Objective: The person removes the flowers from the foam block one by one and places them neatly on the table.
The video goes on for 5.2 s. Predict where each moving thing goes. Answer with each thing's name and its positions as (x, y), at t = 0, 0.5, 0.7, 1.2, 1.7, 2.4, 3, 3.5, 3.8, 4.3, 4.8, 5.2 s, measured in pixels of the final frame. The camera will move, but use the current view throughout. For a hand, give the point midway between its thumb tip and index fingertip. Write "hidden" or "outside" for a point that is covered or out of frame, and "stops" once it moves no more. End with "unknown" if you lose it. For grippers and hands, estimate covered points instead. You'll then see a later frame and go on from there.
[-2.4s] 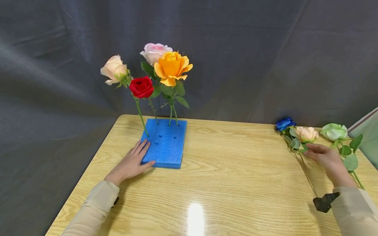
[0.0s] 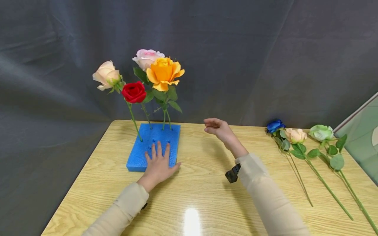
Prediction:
pale pink rose: (146, 60) (146, 60) (146, 60) (146, 60) (146, 60) (165, 64) (181, 69) (193, 72) (197, 68) (216, 54) (220, 60) (222, 64)
left hand: (178, 153) (177, 157) (175, 160) (172, 163) (169, 165) (164, 166) (168, 165) unknown
right hand: (209, 125) (202, 126) (200, 128) (194, 126) (187, 128) (181, 130) (184, 126) (186, 124) (188, 121) (201, 113) (214, 120) (226, 120)

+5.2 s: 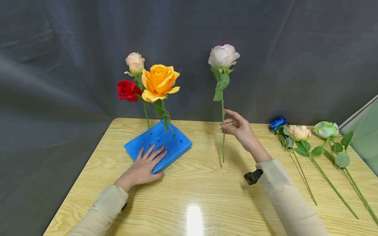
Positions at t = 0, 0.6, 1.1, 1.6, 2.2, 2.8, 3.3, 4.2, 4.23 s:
pale pink rose: (223, 60) (237, 72) (240, 78) (254, 84) (258, 97) (264, 111) (266, 120) (261, 125) (261, 125)
right hand: (228, 117) (236, 126) (246, 129) (259, 132) (271, 142) (277, 152) (284, 158) stops

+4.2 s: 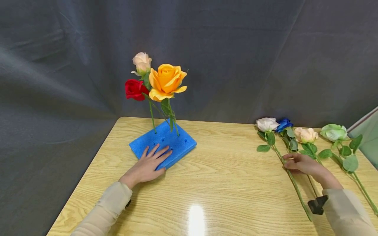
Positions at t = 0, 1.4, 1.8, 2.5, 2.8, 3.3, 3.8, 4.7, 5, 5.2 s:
orange rose: (167, 87) (167, 87) (167, 87) (167, 87) (167, 87) (161, 93) (184, 87) (202, 90) stops
right hand: (289, 161) (230, 130) (211, 128) (190, 131) (182, 132) (178, 134) (180, 134) (183, 140) stops

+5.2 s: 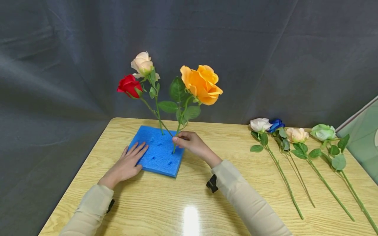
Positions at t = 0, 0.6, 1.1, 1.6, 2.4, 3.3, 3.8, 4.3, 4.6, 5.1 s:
orange rose: (198, 90) (203, 88) (205, 88) (207, 86) (230, 70) (243, 66) (242, 72) (241, 80) (244, 87) (246, 98)
right hand: (178, 140) (179, 135) (180, 134) (181, 133) (195, 125) (224, 127) (233, 131) (242, 136) (248, 141) (255, 151)

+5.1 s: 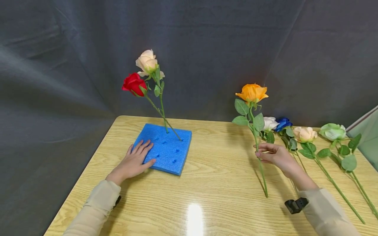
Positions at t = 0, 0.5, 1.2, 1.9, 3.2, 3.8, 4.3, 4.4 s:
orange rose: (252, 96) (252, 107) (253, 119) (251, 123) stops
right hand: (260, 150) (265, 156) (269, 163) (266, 165) (268, 163) (253, 138) (233, 124) (228, 122)

